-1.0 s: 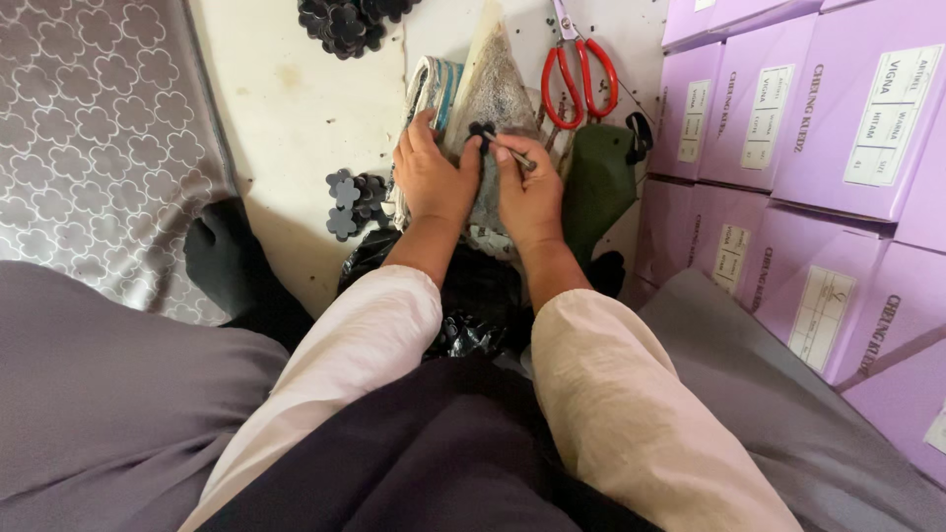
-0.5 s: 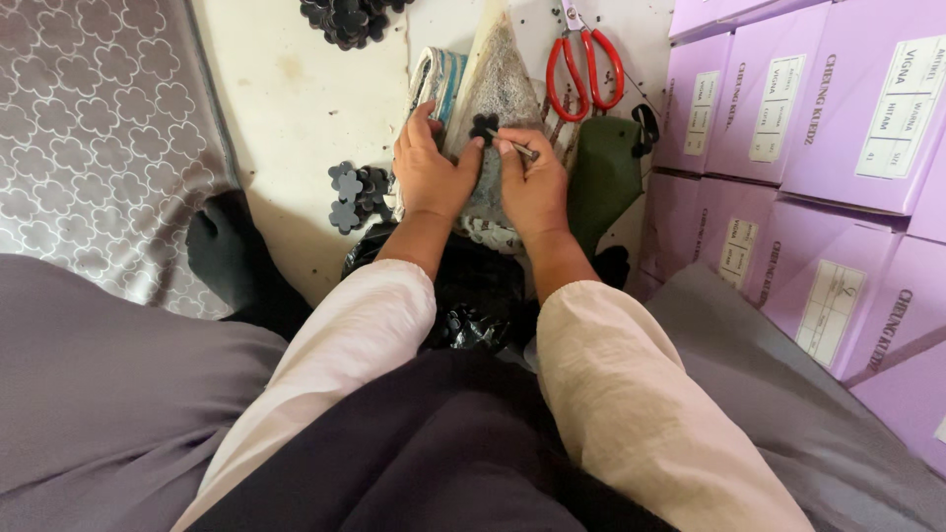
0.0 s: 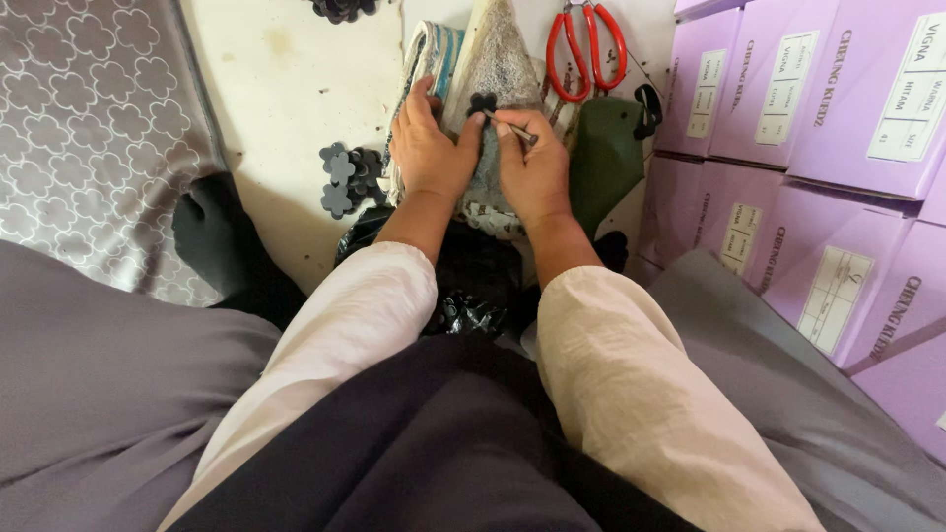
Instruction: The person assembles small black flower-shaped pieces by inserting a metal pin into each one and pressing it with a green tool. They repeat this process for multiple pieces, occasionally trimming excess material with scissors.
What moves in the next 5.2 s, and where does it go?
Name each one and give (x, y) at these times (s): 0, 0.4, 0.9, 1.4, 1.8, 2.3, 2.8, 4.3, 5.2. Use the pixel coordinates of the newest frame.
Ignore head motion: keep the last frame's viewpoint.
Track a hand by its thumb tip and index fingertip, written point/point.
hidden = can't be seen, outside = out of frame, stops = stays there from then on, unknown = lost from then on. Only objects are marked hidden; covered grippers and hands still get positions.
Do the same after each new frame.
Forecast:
metal punch pin: (511, 129) (515, 125) (500, 115) (490, 111) (493, 108) (494, 101) hidden hidden (501, 97)
green plastic shoe last: (605, 157) (605, 157) (605, 157) (605, 157) (605, 157) (615, 131) (519, 100) (534, 105) (603, 28)
left hand: (480, 122)/(429, 76) (445, 116)/(413, 74) (489, 121)/(485, 75) (491, 108)/(489, 78) (496, 106)/(495, 96) (497, 106)/(497, 98) (497, 97)/(498, 94) stops
right hand: (500, 129)/(498, 119) (501, 127)/(498, 115) (493, 118)/(493, 106) (498, 119)/(499, 113) (613, 158)/(686, 167) (567, 163)/(612, 168) (515, 172)/(577, 103) (519, 168)/(578, 102) (540, 120)/(632, 74)

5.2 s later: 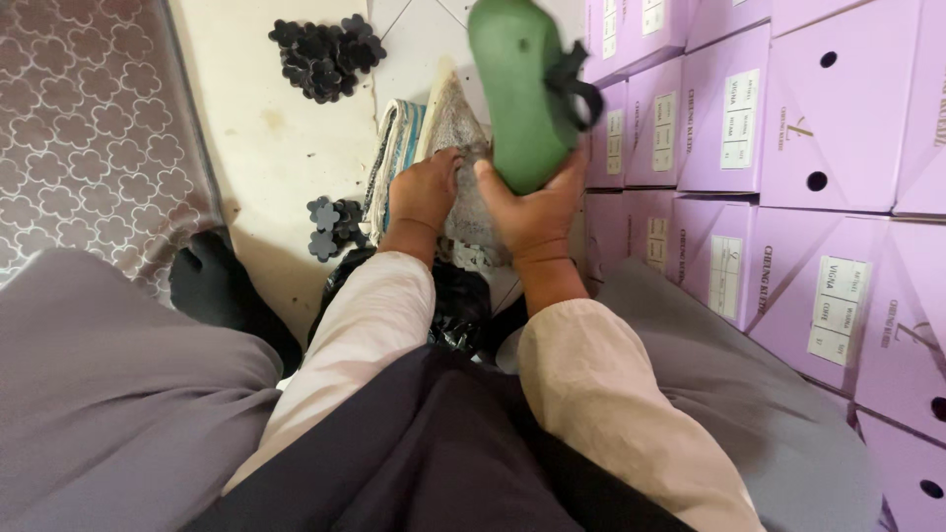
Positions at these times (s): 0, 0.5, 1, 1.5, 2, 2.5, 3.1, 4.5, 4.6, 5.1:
black flower-shaped piece: hidden hidden hidden hidden hidden (450, 164) (450, 164) (454, 116) (454, 116) (408, 101)
metal punch pin: (457, 158) (460, 159) (459, 158) (458, 160) (459, 159) (451, 164) (460, 168) (479, 139) (476, 136) (435, 148)
green plastic shoe last: (523, 100) (499, 116) (496, 133) (486, 145) (521, 161) (549, 188) stops
left hand: (459, 158)/(456, 155) (459, 158)/(456, 155) (460, 159)/(456, 155) (458, 160)/(455, 158) (457, 162)/(455, 159) (453, 173)/(450, 147) (437, 183)/(427, 156) (445, 130)/(436, 125) (445, 130)/(438, 125) (404, 110)/(389, 104)
right hand: (488, 168)/(551, 132) (479, 178)/(532, 128) (479, 195)/(514, 138) (481, 204)/(528, 141) (499, 212)/(551, 171) (539, 202)/(600, 174) (461, 173)/(461, 161) (476, 142)/(486, 136) (475, 138)/(484, 134) (449, 152)/(448, 178)

